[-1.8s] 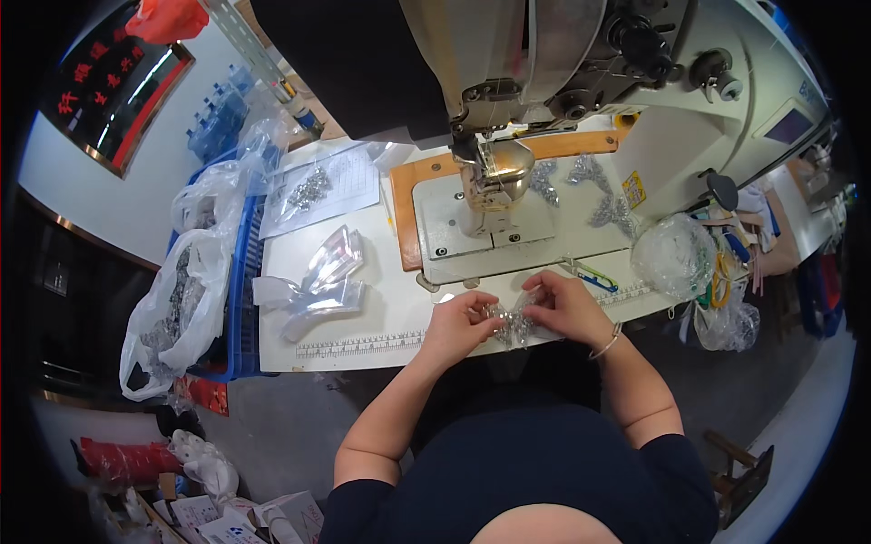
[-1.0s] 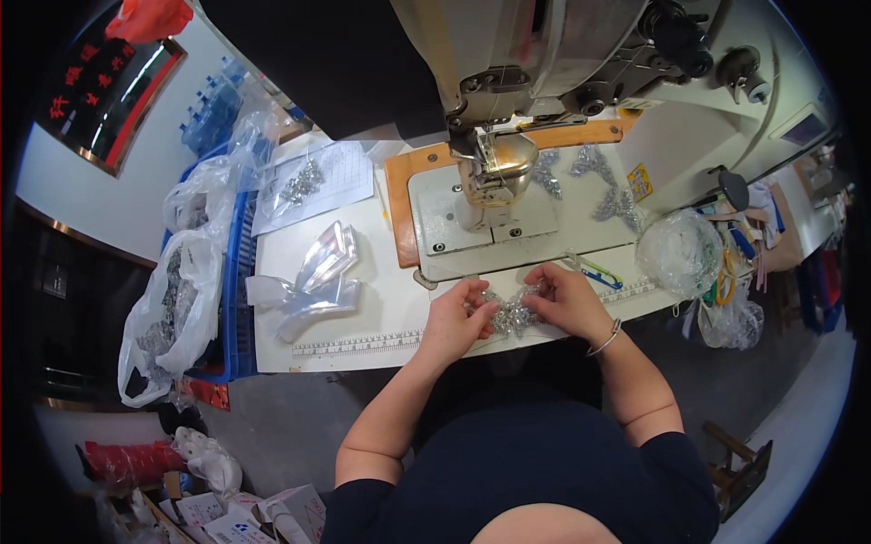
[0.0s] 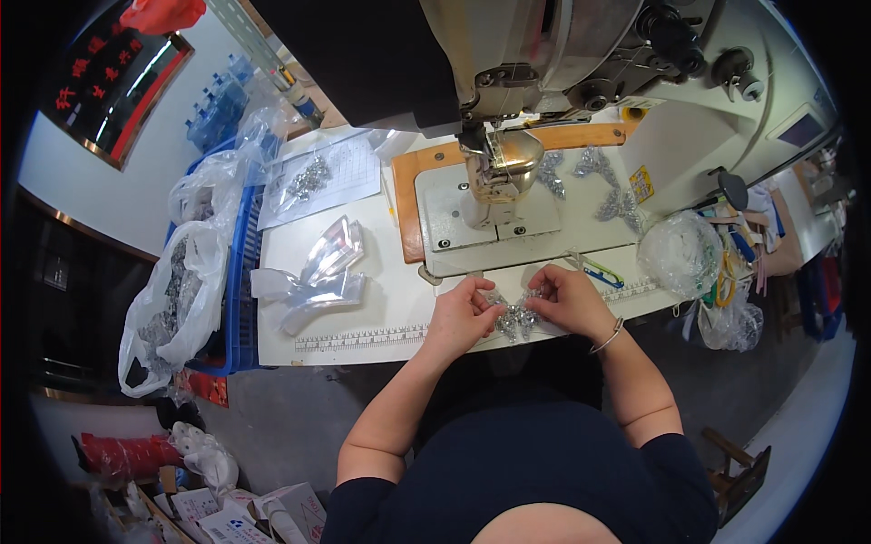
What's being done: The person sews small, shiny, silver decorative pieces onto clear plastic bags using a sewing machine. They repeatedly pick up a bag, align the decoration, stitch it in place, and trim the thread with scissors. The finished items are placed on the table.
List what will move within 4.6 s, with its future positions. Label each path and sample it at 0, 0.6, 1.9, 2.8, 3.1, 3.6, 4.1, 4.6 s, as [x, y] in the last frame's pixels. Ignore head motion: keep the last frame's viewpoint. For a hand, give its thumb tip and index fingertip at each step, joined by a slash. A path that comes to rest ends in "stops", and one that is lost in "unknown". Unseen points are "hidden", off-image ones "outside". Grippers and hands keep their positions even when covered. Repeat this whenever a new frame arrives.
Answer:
silver rhinestone butterfly decoration: [514, 317] [515, 316] [522, 323] [504, 278] [475, 281] [488, 298] stops
clear plastic piece: [502, 322] [502, 322] [502, 322] [483, 276] [476, 291] stops
left hand: [501, 309]/[492, 291] [498, 314]/[490, 295] [513, 356]/[515, 310] [496, 298]/[489, 278] [467, 303]/[470, 296] [482, 312]/[486, 299] [460, 305]/[486, 292] [459, 308]/[479, 299]
right hand: [531, 306]/[537, 287] [532, 306]/[545, 293] [546, 344]/[528, 308] [527, 255]/[528, 240] [533, 313]/[546, 293] [510, 301]/[514, 281] [503, 302]/[514, 289] [520, 290]/[524, 286]

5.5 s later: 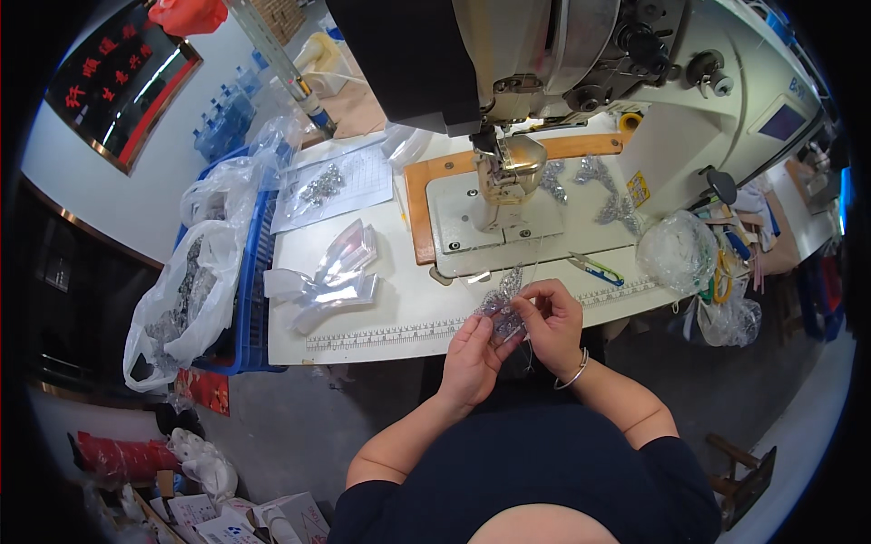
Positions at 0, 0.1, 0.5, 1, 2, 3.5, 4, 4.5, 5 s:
left hand: [485, 318]/[501, 303] [486, 319]/[501, 304] [488, 329]/[498, 302] [503, 332]/[488, 311] [488, 327]/[476, 312] [504, 323]/[495, 307] [498, 311]/[487, 300] [487, 320]/[455, 296] [483, 331]/[485, 311]
right hand: [517, 300]/[526, 297] [517, 301]/[527, 297] [517, 308]/[527, 304] [510, 319]/[520, 310] [521, 309]/[518, 304] [519, 320]/[511, 311] [534, 315]/[532, 284] [514, 310]/[525, 280] [546, 296]/[552, 268]

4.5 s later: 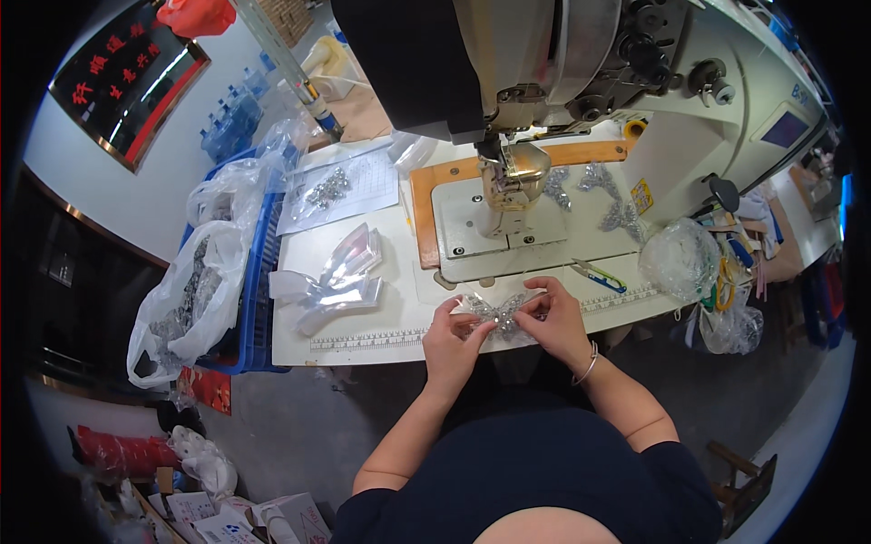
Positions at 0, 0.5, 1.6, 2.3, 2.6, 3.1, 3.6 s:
clear plastic piece: [479, 294] [479, 294] [490, 299] [487, 294] [492, 296] [491, 310] [508, 324]
left hand: [490, 325]/[459, 301] [486, 336]/[488, 316] [488, 331]/[488, 309] [494, 341]/[496, 318] [499, 343]/[496, 317] [491, 316]/[488, 296] [495, 324]/[486, 307]
right hand: [517, 316]/[529, 286] [549, 302]/[555, 275] [516, 311]/[525, 286] [519, 311]/[529, 290] [521, 310]/[528, 288] [515, 356]/[507, 319] [510, 358]/[505, 318]

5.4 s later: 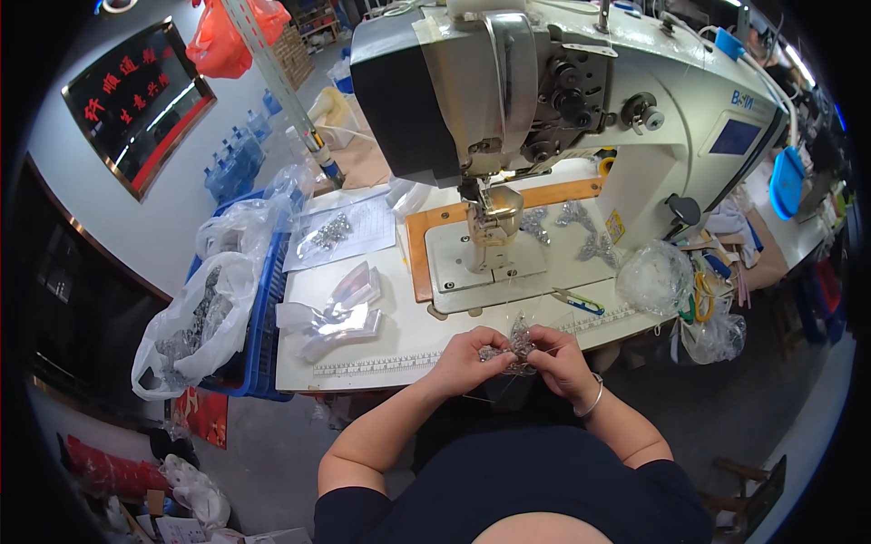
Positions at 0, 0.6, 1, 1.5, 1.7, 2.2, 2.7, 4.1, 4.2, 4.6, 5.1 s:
silver rhinestone butterfly decoration: [512, 348] [507, 340] [506, 342] [511, 336] [504, 338] [504, 343] [499, 335] [500, 330] [498, 330] stops
clear plastic piece: [508, 375] [499, 336] [502, 340] [506, 338] [503, 347] [492, 365] [490, 357] [502, 350] [500, 349] [492, 350] [493, 333]
left hand: [509, 359]/[503, 353] [483, 342]/[487, 341] [480, 342]/[484, 341] [494, 358]/[498, 343] [485, 344]/[463, 294] [493, 351]/[491, 338] [495, 344]/[491, 333] [487, 337]/[482, 329] stops
right hand: [525, 355]/[520, 337] [507, 362]/[489, 341] [561, 370]/[492, 331] [509, 336]/[505, 340] [513, 340]/[512, 336] [512, 346]/[506, 343] [511, 343]/[509, 326] [528, 353]/[518, 327] [525, 348]/[517, 325] [513, 339]/[514, 332] [502, 343]/[509, 324]

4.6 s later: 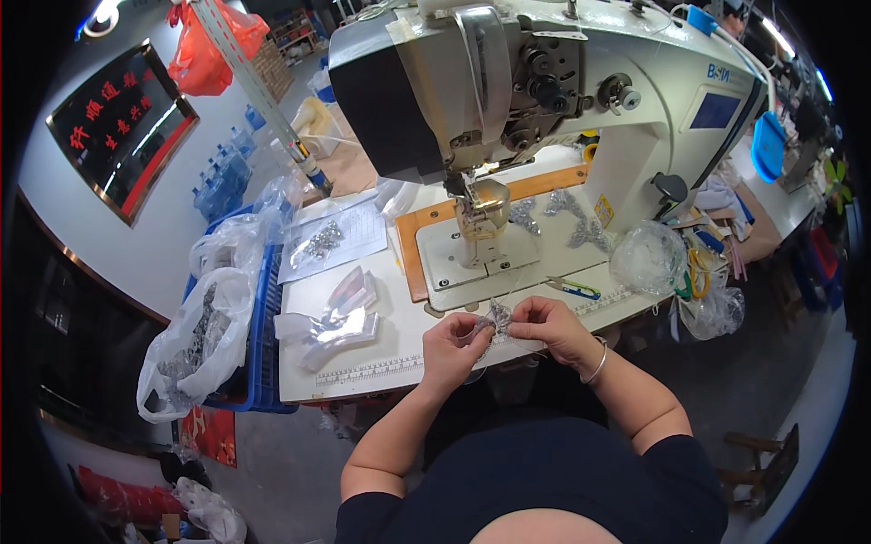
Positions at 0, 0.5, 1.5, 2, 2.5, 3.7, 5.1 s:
silver rhinestone butterfly decoration: [494, 321] [491, 319] [489, 328] [470, 239] [476, 231] [472, 209] [469, 213]
clear plastic piece: [491, 343] [491, 327] [488, 338] [469, 263] [474, 252] [467, 219] [465, 221]
left hand: [489, 330]/[481, 323] [484, 329]/[476, 325] [494, 345]/[485, 324] [463, 250]/[457, 234] [465, 230]/[460, 226] [452, 208]/[454, 195] [446, 206]/[445, 191]
right hand: [512, 330]/[513, 323] [501, 335]/[507, 316] [504, 334]/[505, 331] [481, 243]/[482, 243] [497, 229]/[494, 233] [494, 199]/[503, 212] [492, 196]/[508, 214]

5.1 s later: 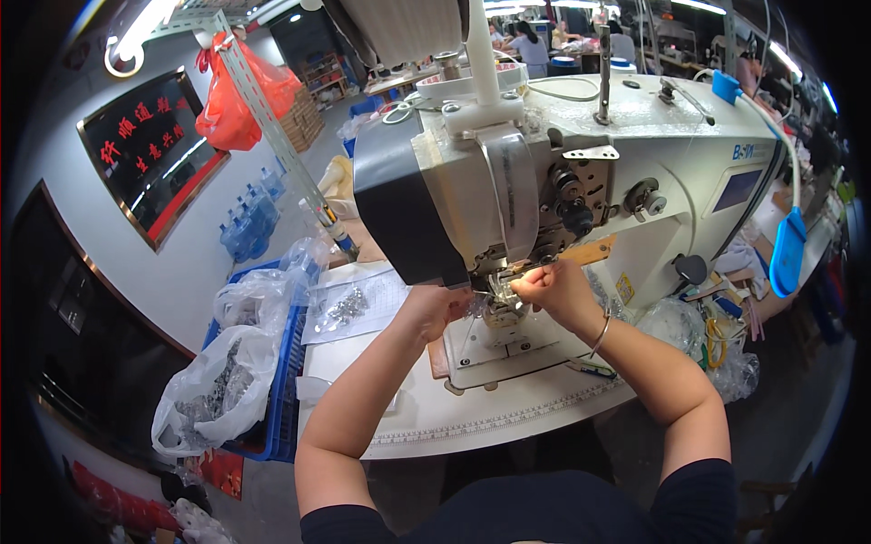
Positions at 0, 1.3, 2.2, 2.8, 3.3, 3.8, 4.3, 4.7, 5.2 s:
silver rhinestone butterfly decoration: [493, 299] [489, 404] [498, 404] [504, 409] [509, 406] [503, 405] [493, 413] stops
clear plastic piece: [489, 307] [484, 424] [498, 420] [501, 423] [508, 417] [503, 418] [493, 422] [492, 427] [498, 427]
green and blue thread snips: [595, 367] hidden [554, 389] [547, 393] [550, 397] [546, 396] [578, 371] [602, 351] [602, 351]
left hand: [471, 290]/[470, 275] [475, 410]/[473, 385] [489, 430]/[494, 423] [470, 450]/[482, 415] [502, 413]/[495, 401] [495, 416]/[489, 400] [485, 429]/[476, 409] [473, 423]/[479, 411] [481, 426]/[482, 411]
right hand: [516, 285]/[531, 303] [540, 402]/[541, 380] [551, 402]/[535, 383] [525, 409]/[524, 398] [525, 412]/[533, 400] [522, 410]/[522, 397] [554, 390]/[565, 360] [497, 430]/[499, 410] [502, 428]/[506, 411]

